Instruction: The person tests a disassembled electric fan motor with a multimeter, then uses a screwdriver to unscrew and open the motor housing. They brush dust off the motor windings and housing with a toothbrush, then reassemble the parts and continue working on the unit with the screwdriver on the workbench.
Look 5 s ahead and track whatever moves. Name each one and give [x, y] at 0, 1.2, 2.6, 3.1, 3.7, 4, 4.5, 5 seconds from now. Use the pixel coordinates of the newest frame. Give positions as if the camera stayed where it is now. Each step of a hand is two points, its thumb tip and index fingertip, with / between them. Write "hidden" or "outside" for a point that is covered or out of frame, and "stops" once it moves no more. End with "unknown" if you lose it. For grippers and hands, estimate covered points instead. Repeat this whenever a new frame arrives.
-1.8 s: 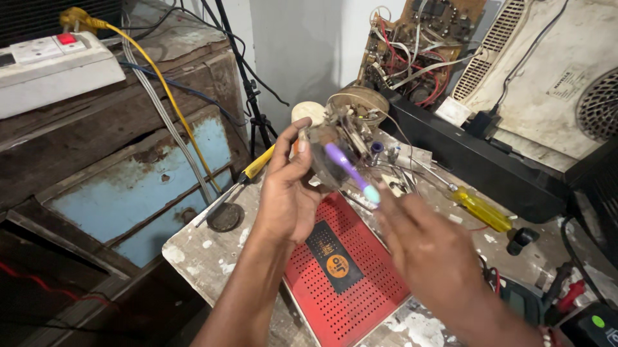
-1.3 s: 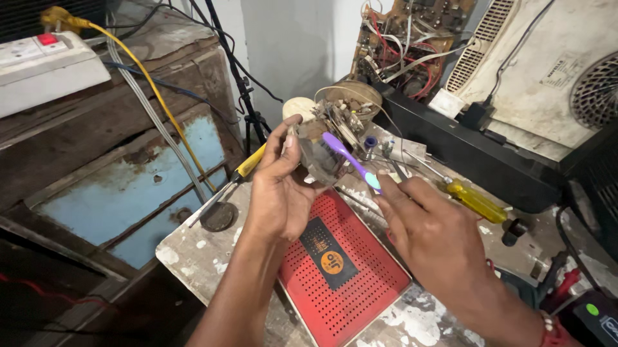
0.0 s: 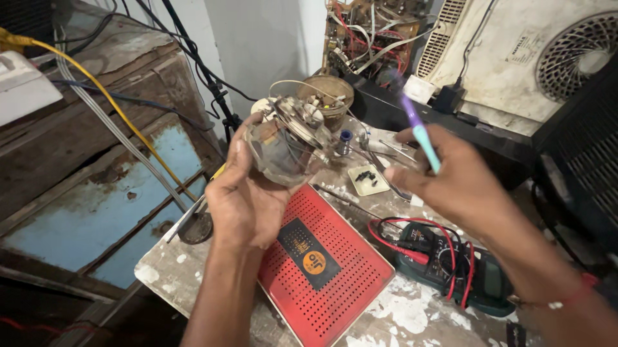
dusty motor coil assembly with wires: [288, 143] [264, 133] [293, 150] [310, 160] [296, 150] [289, 140] [290, 147] [299, 148]
purple and teal toothbrush: [417, 125] [427, 128] [380, 157] [387, 153] [340, 174] [342, 173] [345, 171] [371, 150]
left hand: [240, 140]/[261, 109] [214, 140]/[233, 104] [259, 146]/[264, 117] [289, 171]/[281, 122] [296, 165]/[264, 119] [299, 168]/[258, 121] [308, 172]/[265, 123] [310, 176]/[269, 124]
right hand: [385, 176]/[401, 149] [428, 154]/[437, 143] [379, 168]/[394, 174] [397, 169]/[393, 160] [351, 205]/[342, 160] [352, 205]/[346, 160] [353, 190]/[345, 158] [392, 167]/[369, 138]

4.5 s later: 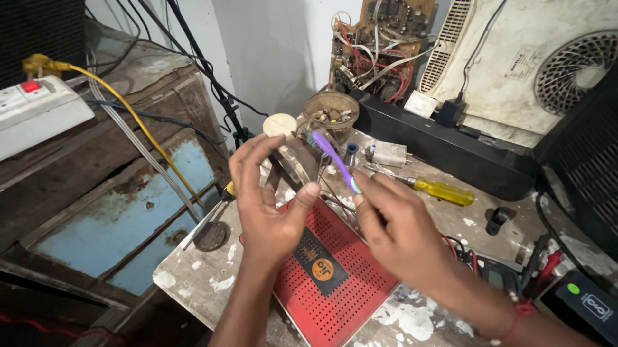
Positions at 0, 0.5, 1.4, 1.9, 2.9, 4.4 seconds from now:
dusty motor coil assembly with wires: [301, 160] [309, 161] [322, 169] [319, 169] [323, 169] [333, 200]
purple and teal toothbrush: [351, 182] [375, 163] [387, 151] [398, 141] [394, 142] [388, 160]
left hand: [317, 183]/[278, 139] [319, 187]/[282, 140] [318, 194]/[299, 140] [315, 191]/[296, 138] [314, 189]/[295, 139] [306, 215]/[302, 167]
right hand: [359, 199]/[351, 170] [395, 179]/[373, 151] [418, 166]/[386, 142] [423, 150]/[397, 135] [421, 159]/[395, 133] [350, 213]/[358, 171]

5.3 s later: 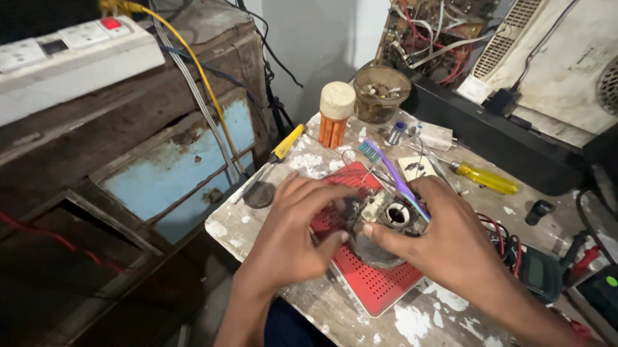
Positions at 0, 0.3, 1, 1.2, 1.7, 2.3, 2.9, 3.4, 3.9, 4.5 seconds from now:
dusty motor coil assembly with wires: [382, 226] [381, 223] [370, 190] [370, 188] [373, 183] [375, 183] [375, 188] [378, 188] [383, 189] [384, 189]
purple and teal toothbrush: [398, 180] [392, 180] [423, 183] [421, 181] [421, 177] [440, 168] [444, 167] [434, 170] [433, 170] [497, 160]
left hand: [340, 239]/[349, 195] [374, 234]/[365, 187] [385, 207]/[368, 157] [385, 205]/[363, 158] [390, 202]/[366, 154] [396, 202]/[370, 157] [395, 201]/[370, 162] [397, 200]/[371, 162] [398, 202]/[374, 162] [400, 205]/[374, 161]
right hand: [367, 231]/[399, 192] [395, 198]/[398, 193] [438, 193]/[432, 182] [436, 192]/[432, 182] [433, 191]/[419, 183] [446, 181]/[437, 174] [452, 179]/[440, 168] [436, 184]/[426, 173] [431, 184]/[421, 174] [507, 172]/[507, 167]

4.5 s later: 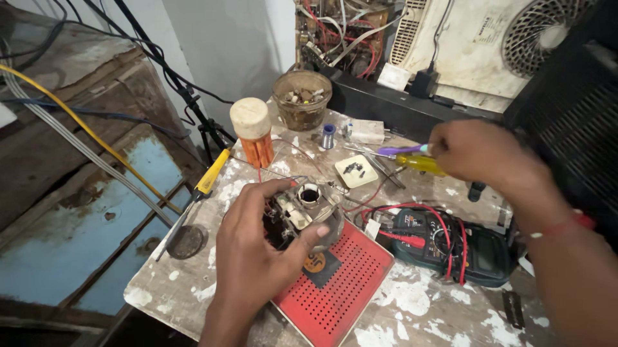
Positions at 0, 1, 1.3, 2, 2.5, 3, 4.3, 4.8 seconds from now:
dusty motor coil assembly with wires: [304, 214] [291, 213] [287, 215] [293, 224] [286, 224] [288, 227] [312, 203] [307, 211]
left hand: [326, 228]/[286, 185] [308, 233]/[260, 175] [302, 240]/[269, 188] [277, 215]/[276, 207] [273, 213]/[270, 207] [277, 217]/[272, 213] [290, 226]/[286, 211] [289, 223]/[267, 183]
right hand: [438, 157]/[438, 151] [309, 217]/[298, 186] [309, 213]/[298, 173] [313, 226]/[321, 211] [310, 220]/[312, 187] [306, 222]/[298, 190] [362, 189]/[338, 167] [347, 191]/[329, 170]

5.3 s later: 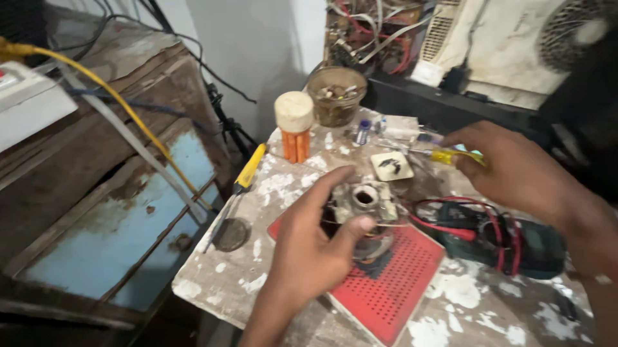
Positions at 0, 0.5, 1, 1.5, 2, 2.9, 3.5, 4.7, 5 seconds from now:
dusty motor coil assembly with wires: [365, 214] [401, 174] [412, 166] [400, 169] [369, 157] [321, 146] [314, 144] [308, 136] [303, 135]
screwdriver with translucent yellow handle: [439, 154] [456, 153] [512, 130] [592, 90] [473, 101] [445, 135] [425, 148] [432, 144] [430, 139]
left hand: [370, 218]/[349, 169] [400, 167]/[381, 136] [407, 156]/[381, 127] [392, 154]/[359, 130] [367, 149]/[323, 129] [327, 137]/[276, 128] [328, 135]/[274, 125] [325, 142]/[269, 140] [322, 141]/[264, 140]
right hand: [458, 164]/[454, 147] [475, 169]/[463, 152] [522, 137]/[512, 118] [566, 104]/[587, 78] [526, 115]/[518, 124] [495, 149]/[493, 131] [483, 169]/[491, 136] [503, 155]/[531, 97] [483, 170]/[516, 119]

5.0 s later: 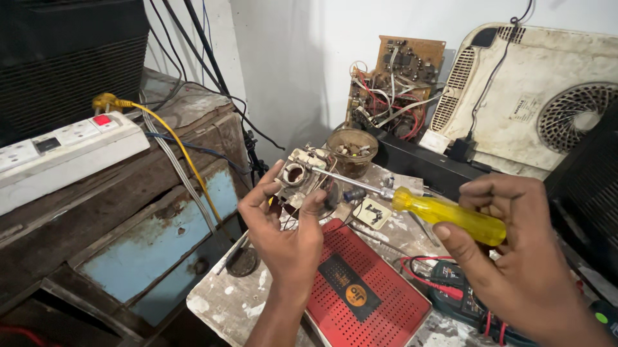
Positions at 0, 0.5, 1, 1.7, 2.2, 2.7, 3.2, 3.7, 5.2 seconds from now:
dusty motor coil assembly with wires: [306, 185] [308, 183] [309, 182] [320, 182] [326, 186] [327, 187] [330, 189] [328, 184] [334, 186]
screwdriver with translucent yellow handle: [401, 200] [398, 213] [404, 200] [418, 204] [429, 213] [420, 225] [422, 226] [421, 212] [428, 210]
left hand: [321, 192]/[277, 186] [325, 192]/[282, 187] [324, 192]/[282, 190] [339, 197]/[299, 169] [348, 200]/[308, 174] [349, 197]/[309, 173] [348, 200]/[311, 175] [345, 198]/[313, 175] [348, 200]/[320, 176]
right hand: [449, 230]/[476, 192] [432, 224]/[450, 189] [435, 224]/[442, 207] [442, 214]/[445, 208] [434, 231]/[448, 207] [430, 249]/[433, 227] [437, 230]/[430, 233] [429, 233]/[436, 213] [430, 225]/[438, 204]

